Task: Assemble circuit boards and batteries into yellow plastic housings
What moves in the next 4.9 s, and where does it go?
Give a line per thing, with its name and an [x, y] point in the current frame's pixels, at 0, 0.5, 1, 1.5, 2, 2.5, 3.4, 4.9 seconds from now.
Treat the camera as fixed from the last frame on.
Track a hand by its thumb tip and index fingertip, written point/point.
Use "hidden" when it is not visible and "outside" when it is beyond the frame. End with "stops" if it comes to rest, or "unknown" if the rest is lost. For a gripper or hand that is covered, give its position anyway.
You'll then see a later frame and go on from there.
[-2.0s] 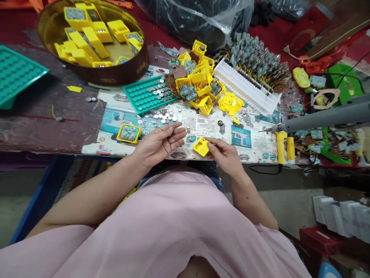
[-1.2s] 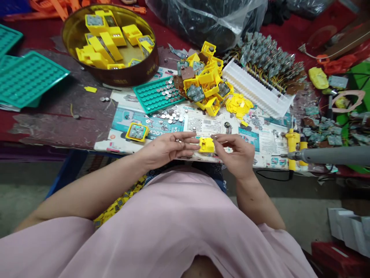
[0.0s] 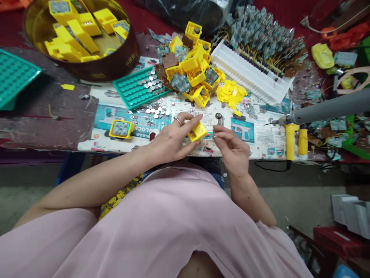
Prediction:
yellow plastic housing with circuit board: [198, 132] [190, 155] [171, 128] [159, 126] [156, 124] [161, 127] [159, 125] [175, 133]
left hand: [198, 143]/[203, 117] [184, 135]/[197, 141] [166, 120]/[177, 119] [155, 120]/[163, 117] [152, 116]/[160, 115] [157, 119]/[165, 118] [154, 119]/[161, 116] [180, 145]/[178, 119]
right hand: [212, 138]/[210, 137] [196, 157]/[193, 158] [184, 132]/[180, 132] [187, 117]/[182, 115] [193, 111]/[195, 113] [173, 130]/[170, 128] [169, 123]/[167, 122] [179, 131]/[181, 121]

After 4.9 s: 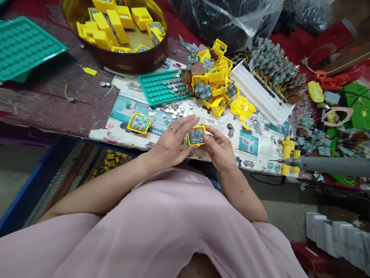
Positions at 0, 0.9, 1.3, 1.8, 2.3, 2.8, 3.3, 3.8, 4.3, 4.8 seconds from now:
yellow plastic housing with circuit board: [196, 136] [198, 138] [193, 130] [191, 128] [192, 133] [193, 132] [196, 135] [195, 136] [196, 140] [200, 150]
small yellow battery cover: hidden hidden hidden hidden hidden [258, 115] [208, 138] [202, 133] [202, 140] [203, 149]
left hand: [197, 148]/[200, 124] [197, 149]/[199, 124] [195, 139]/[194, 118] [183, 122]/[196, 124] [194, 128]/[198, 125] [194, 128]/[198, 124] [197, 133]/[202, 124] [198, 137]/[200, 126] [196, 140]/[202, 131] [197, 158]/[210, 144]
right hand: [202, 135]/[199, 126] [195, 143]/[200, 127] [216, 133]/[204, 127] [264, 151]/[259, 148] [247, 129]/[242, 129] [254, 120]/[253, 113] [209, 141]/[208, 140] [207, 145]/[199, 141] [202, 146]/[205, 137] [200, 157]/[203, 139]

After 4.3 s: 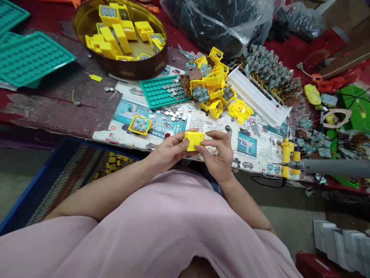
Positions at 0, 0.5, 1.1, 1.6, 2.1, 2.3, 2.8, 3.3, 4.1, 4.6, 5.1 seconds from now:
yellow plastic housing with circuit board: [194, 141] [197, 151] [180, 142] stops
yellow plastic housing with circuit board: [140, 124] [140, 124] [142, 125] [164, 124] [148, 121] [152, 122] [166, 122] [171, 121] [168, 120] [173, 124] [169, 122]
small yellow battery cover: [199, 140] [201, 149] hidden hidden hidden hidden hidden hidden hidden hidden hidden
left hand: [193, 140]/[200, 132] [194, 157]/[207, 144] [156, 136]/[147, 112] [158, 119]/[169, 115] [154, 120]/[152, 109] [149, 111]/[156, 108] [165, 117]/[167, 111] [174, 126]/[169, 115] [169, 122]/[164, 112] [177, 128]/[170, 115] [171, 127]/[165, 113]
right hand: [199, 146]/[202, 137] [198, 158]/[201, 139] [205, 136]/[202, 134] [196, 133]/[194, 132] [199, 131]/[199, 130] [198, 134]/[197, 134] [183, 130]/[182, 130] [182, 130]/[176, 128] [197, 126]/[195, 126] [183, 125]/[180, 125] [192, 132]/[190, 130]

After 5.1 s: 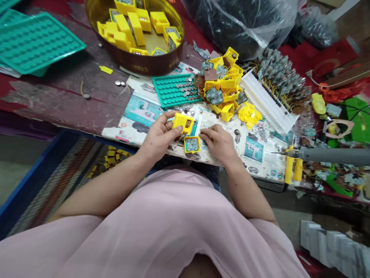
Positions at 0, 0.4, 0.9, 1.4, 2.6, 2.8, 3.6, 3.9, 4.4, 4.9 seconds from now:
yellow plastic housing with circuit board: [183, 124] [187, 125] [187, 127] [180, 122] [188, 118] [189, 118] [198, 123] [198, 124] [203, 123] [200, 121]
small yellow battery cover: hidden hidden hidden hidden [247, 118] [247, 117] [210, 125] [204, 126] [209, 123] [206, 121]
left hand: [187, 129]/[179, 114] [192, 130]/[183, 115] [192, 132]/[184, 116] [186, 123]/[177, 114] [192, 123]/[186, 107] [193, 124]/[187, 108] [201, 122]/[196, 111] [202, 123]/[196, 111] [204, 126]/[200, 112] [201, 120]/[197, 113]
right hand: [202, 134]/[200, 132] [206, 129]/[203, 129] [197, 129]/[193, 125] [212, 123]/[209, 120] [246, 119]/[245, 119] [248, 121]/[248, 117] [210, 137]/[205, 129] [208, 135]/[203, 129] [206, 132]/[210, 108] [210, 124]/[204, 112]

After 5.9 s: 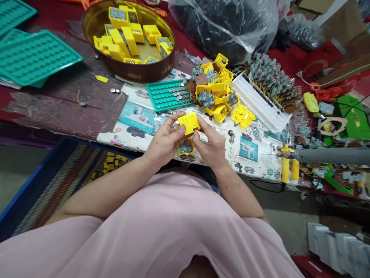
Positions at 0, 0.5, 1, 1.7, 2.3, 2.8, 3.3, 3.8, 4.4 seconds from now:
yellow plastic housing with circuit board: [189, 124] [193, 122] [197, 133] [184, 113] [183, 111] [185, 110] [195, 127] [196, 131] [196, 133]
small yellow battery cover: [194, 121] hidden hidden [190, 110] [189, 111] [191, 109] hidden hidden hidden
left hand: [191, 125]/[185, 115] [195, 137]/[195, 115] [194, 145]/[195, 116] [175, 105]/[185, 110] [174, 113]/[189, 108] [176, 107]/[190, 107] [195, 144]/[184, 102] [196, 144]/[188, 111] [194, 147]/[188, 113]
right hand: [194, 133]/[190, 116] [201, 127]/[197, 113] [198, 134]/[194, 121] [197, 133]/[193, 127] [188, 134]/[184, 124] [182, 140]/[181, 119] [202, 128]/[200, 114] [202, 126]/[197, 121] [203, 126]/[199, 126]

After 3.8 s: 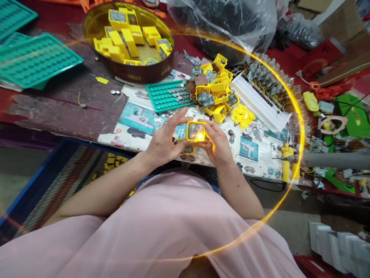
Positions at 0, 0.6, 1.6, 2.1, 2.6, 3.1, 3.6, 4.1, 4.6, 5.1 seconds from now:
yellow plastic housing with circuit board: [196, 131] [196, 133] [207, 144] [209, 151] [212, 159] [210, 161] [196, 140] [201, 146] [198, 154] [206, 174]
small yellow battery cover: hidden hidden hidden hidden hidden hidden [202, 142] [206, 146] [204, 153] hidden
left hand: [196, 144]/[188, 111] [194, 147]/[188, 114] [205, 157]/[203, 127] [206, 161]/[205, 128] [207, 170]/[206, 134] [206, 175]/[205, 138] [187, 134]/[199, 136] [195, 139]/[210, 142] [192, 148]/[205, 150] [203, 184]/[206, 160]
right hand: [202, 126]/[196, 121] [202, 126]/[199, 126] [203, 148]/[207, 132] [205, 156]/[207, 139] [214, 161]/[210, 146] [216, 160]/[208, 147] [212, 163]/[221, 141] [203, 160]/[210, 138] [198, 172]/[209, 145] [221, 178]/[212, 158]

